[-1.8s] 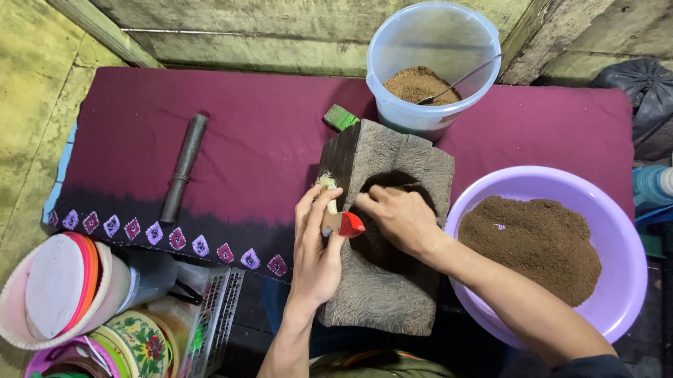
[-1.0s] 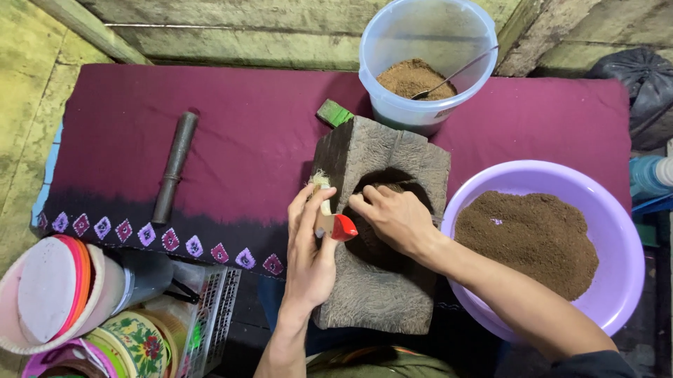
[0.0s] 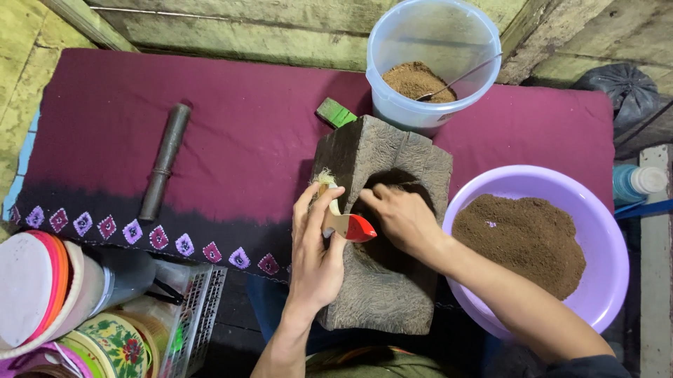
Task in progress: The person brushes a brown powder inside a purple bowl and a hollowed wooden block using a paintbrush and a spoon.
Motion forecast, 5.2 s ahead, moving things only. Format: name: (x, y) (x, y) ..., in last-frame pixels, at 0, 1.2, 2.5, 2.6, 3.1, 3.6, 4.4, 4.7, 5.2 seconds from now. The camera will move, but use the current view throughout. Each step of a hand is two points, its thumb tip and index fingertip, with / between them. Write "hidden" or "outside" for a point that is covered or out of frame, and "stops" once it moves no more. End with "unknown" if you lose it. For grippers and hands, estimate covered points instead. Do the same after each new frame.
left hand: (344, 223)/(346, 188) (349, 221)/(346, 188) (354, 220)/(347, 187) (355, 219)/(346, 188) (357, 218)/(348, 187) (356, 220)/(347, 189) stops
right hand: (382, 207)/(370, 199) (381, 218)/(373, 207) (383, 211)/(372, 195) (377, 212)/(366, 200) (388, 235)/(378, 228) (375, 223)/(367, 212) (375, 223)/(367, 208) (384, 245)/(370, 231) (379, 216)/(370, 201)

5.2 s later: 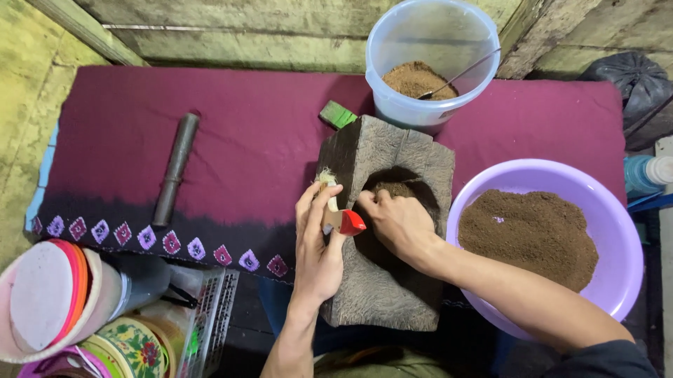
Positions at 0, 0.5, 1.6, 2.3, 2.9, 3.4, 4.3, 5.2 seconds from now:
paintbrush with red-tipped handle: (333, 213) (332, 212) (335, 217) (357, 224) (465, 277) (480, 308) (358, 241) (358, 202)
short metal spoon: hidden (448, 241) hidden hidden (523, 236) (555, 267) (476, 219) (446, 240)
left hand: (349, 220)/(344, 184) (346, 216)/(343, 182) (348, 219)/(344, 187) (358, 236)/(362, 199) (459, 267)/(492, 265) (465, 287)/(513, 294) (372, 254)/(362, 218) (370, 203)/(364, 176)
right hand: (381, 214)/(371, 200) (406, 238)/(389, 224) (422, 237)/(412, 236) (438, 233)/(435, 238) (520, 239)/(516, 231) (550, 276)/(553, 256) (477, 222)/(476, 217) (388, 225)/(379, 220)

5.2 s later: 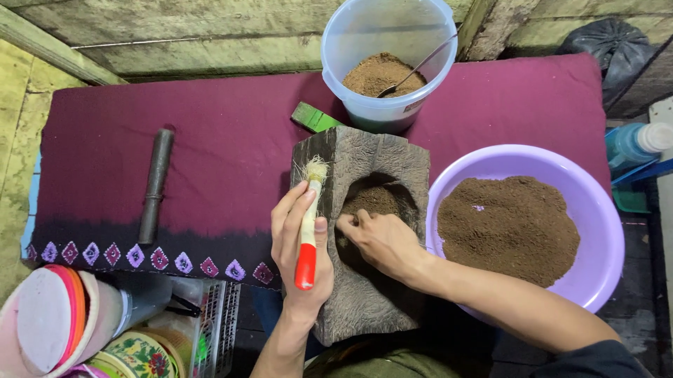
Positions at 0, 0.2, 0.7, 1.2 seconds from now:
right hand: (362, 230)/(353, 225) (378, 244)/(369, 238) (362, 227)/(349, 212) (374, 223)/(361, 206)

